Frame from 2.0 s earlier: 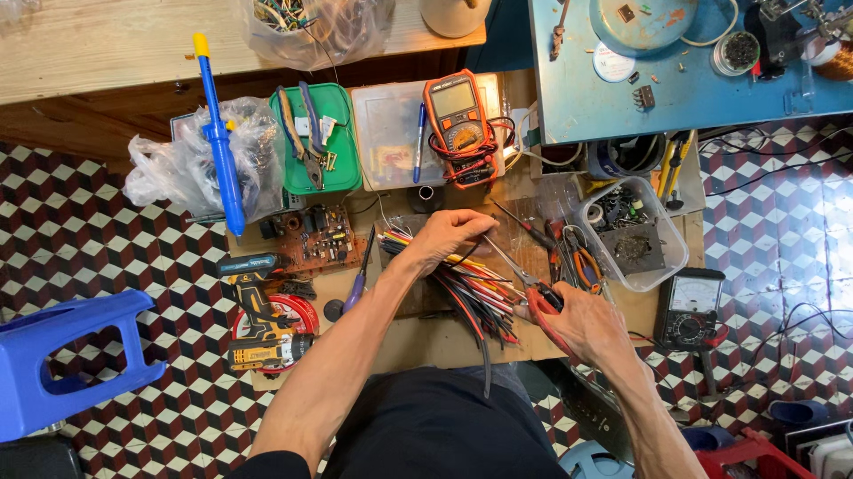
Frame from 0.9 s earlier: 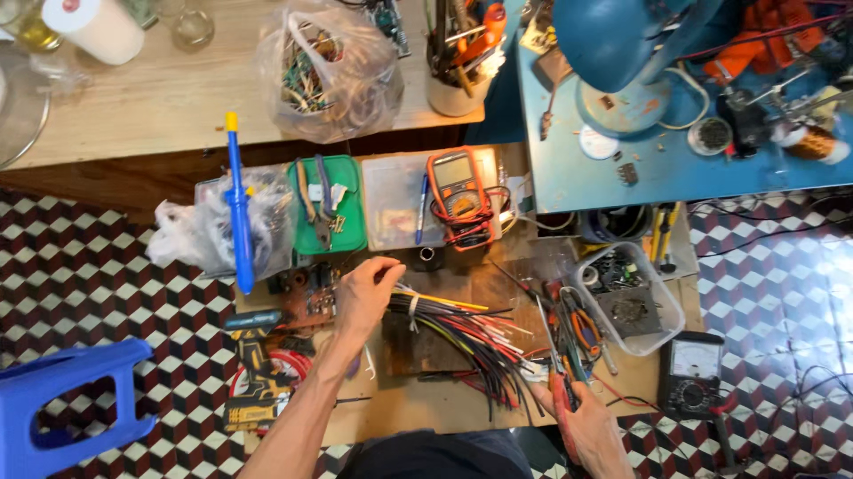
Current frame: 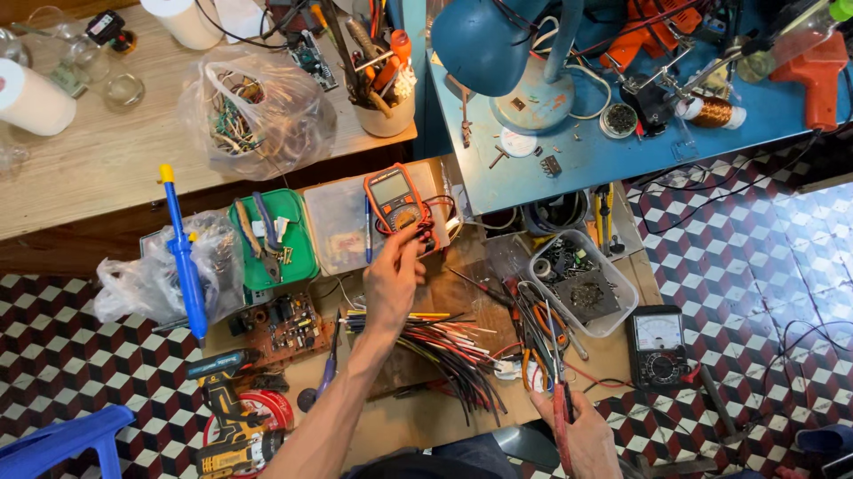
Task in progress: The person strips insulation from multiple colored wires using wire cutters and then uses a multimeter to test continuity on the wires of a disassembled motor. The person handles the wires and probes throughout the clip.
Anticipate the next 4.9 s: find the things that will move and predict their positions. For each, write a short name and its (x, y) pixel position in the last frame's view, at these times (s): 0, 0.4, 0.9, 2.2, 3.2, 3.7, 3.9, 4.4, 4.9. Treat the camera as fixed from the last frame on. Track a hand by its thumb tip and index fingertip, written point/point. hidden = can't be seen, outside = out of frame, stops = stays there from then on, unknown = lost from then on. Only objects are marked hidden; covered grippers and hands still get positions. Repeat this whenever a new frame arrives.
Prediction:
red-handled scissors: (557, 389) (526, 389) (487, 365) (474, 354) (469, 347) (463, 345) (468, 345) (444, 341) (444, 327)
bundle of colored heat-shrink tubing: (429, 343) (431, 333) (433, 330) (423, 341) (421, 328) (419, 325) (422, 325) (407, 318) (414, 313)
short black tubing piece: hidden hidden (445, 291) (436, 295) (437, 293) (435, 292) (441, 291) (418, 286) (420, 275)
left hand: (413, 248)/(415, 231) (419, 338)/(410, 317) (439, 305)/(438, 296) (447, 301)/(441, 294) (423, 289)/(433, 294) (429, 298)/(435, 298) (432, 297)/(438, 296) (403, 287)/(404, 278) (415, 281)/(411, 272)
right hand: (534, 400)/(551, 410) (501, 412)/(539, 402) (470, 385)/(511, 388) (459, 370)/(495, 364) (449, 363)/(490, 372) (447, 365)/(486, 365) (447, 365)/(487, 365) (439, 352)/(460, 342) (443, 354)/(468, 351)

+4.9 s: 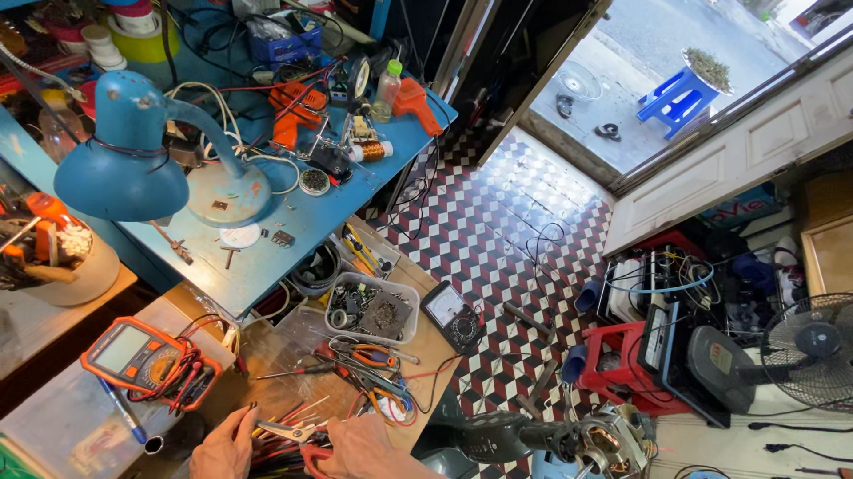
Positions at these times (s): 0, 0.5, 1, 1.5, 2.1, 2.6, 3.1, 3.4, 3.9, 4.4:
red-handled scissors: (304, 436) (396, 393) (405, 397) (388, 418) outside outside outside outside (316, 468) outside
bundle of colored heat-shrink tubing: (273, 446) (289, 473) (289, 473) (289, 473) outside outside outside outside outside outside
short black tubing piece: (252, 407) (241, 308) (205, 270) (182, 302) stops
short black tubing piece: hidden hidden hidden hidden hidden (247, 456) (245, 455) (245, 454) (259, 428) (222, 464)
left hand: (254, 416)/(245, 410) (251, 312)/(247, 310) (217, 288)/(211, 275) outside/(180, 476) (247, 475)/(241, 469) (241, 475)/(239, 465) (238, 476)/(239, 470) (239, 473)/(239, 468) (246, 449)/(234, 437) (227, 475)/(222, 468)
right hand: (318, 462)/(342, 438) (389, 415)/(418, 406) (393, 419)/(426, 408) (379, 452)/(415, 437) outside outside outside outside outside outside

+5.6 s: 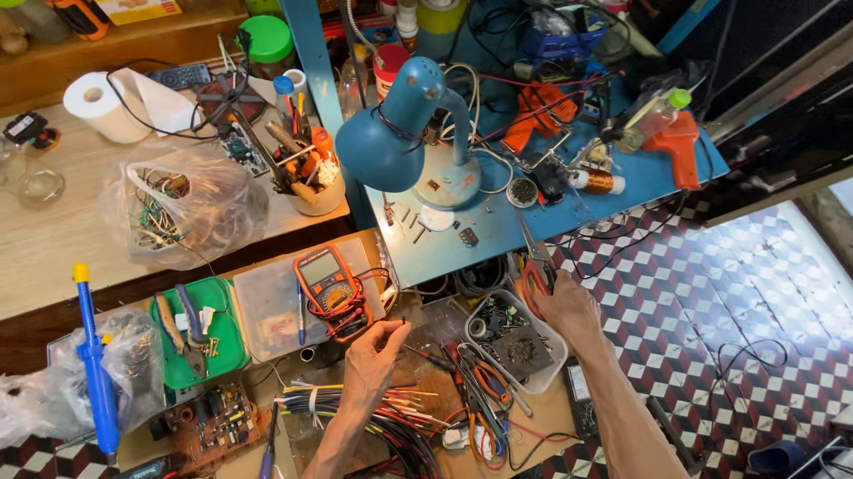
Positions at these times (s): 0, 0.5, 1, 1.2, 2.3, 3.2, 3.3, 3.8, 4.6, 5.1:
red-handled scissors: (534, 261) (503, 227) (508, 228) (521, 214) stops
bundle of colored heat-shrink tubing: (373, 408) (373, 408) (373, 408) (373, 408) (124, 354) (170, 373) stops
short black tubing piece: (403, 321) (404, 309) (421, 303) (421, 330) hidden outside outside outside outside outside
left hand: (403, 330)/(402, 329) (403, 317)/(404, 312) (416, 307)/(412, 308) (424, 335)/(421, 331) (222, 360)/(223, 348) outside outside outside outside outside
right hand: (533, 286)/(556, 283) (498, 244)/(527, 230) (491, 255)/(498, 250) (437, 327)/(432, 322) (449, 415)/(441, 418) outside outside outside outside outside

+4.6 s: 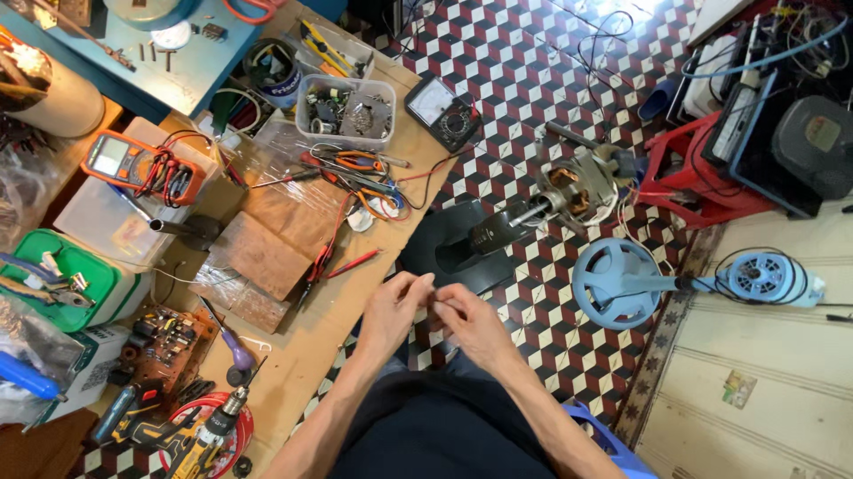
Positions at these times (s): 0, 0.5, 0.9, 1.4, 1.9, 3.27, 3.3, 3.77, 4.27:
short black tubing piece: (432, 290) (496, 278) (548, 268) (529, 240) (547, 233) hidden hidden hidden hidden
left hand: (428, 280)/(428, 293) (512, 244)/(506, 230) (523, 236)/(525, 233) (531, 250)/(528, 251) (513, 230)/(524, 230) (564, 233)/(559, 227) (564, 233)/(560, 227) (528, 241)/(526, 236) (145, 282)/(152, 284)
right hand: (439, 307)/(435, 307) (562, 333)/(562, 334) (566, 274)/(553, 260) (539, 241)/(532, 241) (551, 241)/(545, 245) (571, 250)/(578, 246) (571, 251)/(578, 249) (495, 260)/(498, 256) (412, 280)/(413, 278)

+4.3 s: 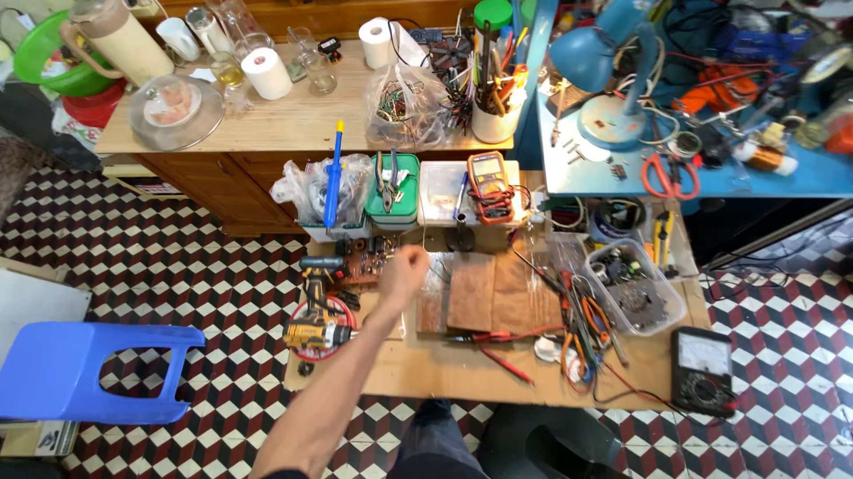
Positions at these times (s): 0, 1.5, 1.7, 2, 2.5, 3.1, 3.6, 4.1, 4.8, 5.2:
small white rectangular box: hidden hidden hidden (517, 194) (474, 306) (463, 310) (473, 306) stops
left hand: (430, 256)/(428, 258) (553, 202)/(555, 191) (541, 194)/(541, 178) (516, 197)/(505, 186) (460, 301)/(459, 299) (451, 320)/(445, 298) (454, 325)/(451, 308) (554, 425)/(563, 429) (550, 416)/(555, 419) (548, 415)/(555, 417)

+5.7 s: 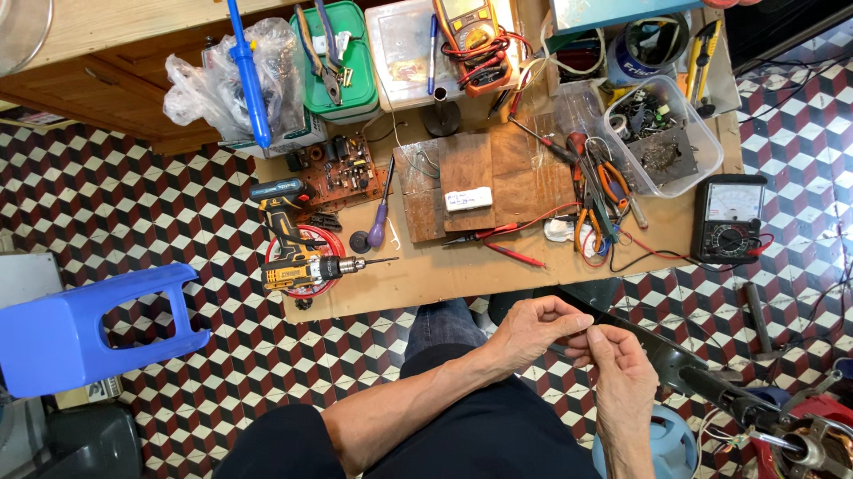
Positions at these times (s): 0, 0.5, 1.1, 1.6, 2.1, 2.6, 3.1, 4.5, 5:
left hand: (581, 318)/(581, 322) (582, 325)/(582, 328) (697, 455)/(677, 454) outside/(701, 469) (700, 444)/(683, 441) (752, 472)/(745, 453) outside/(805, 466) (797, 469)/(792, 459) (572, 281)/(575, 269)
right hand: (596, 332)/(587, 329) (603, 340)/(591, 338) (684, 473)/(679, 462) outside/(686, 473) outside/(837, 463) outside/(836, 466) (848, 476)/(832, 468) (825, 465)/(822, 455) (799, 452)/(808, 449)

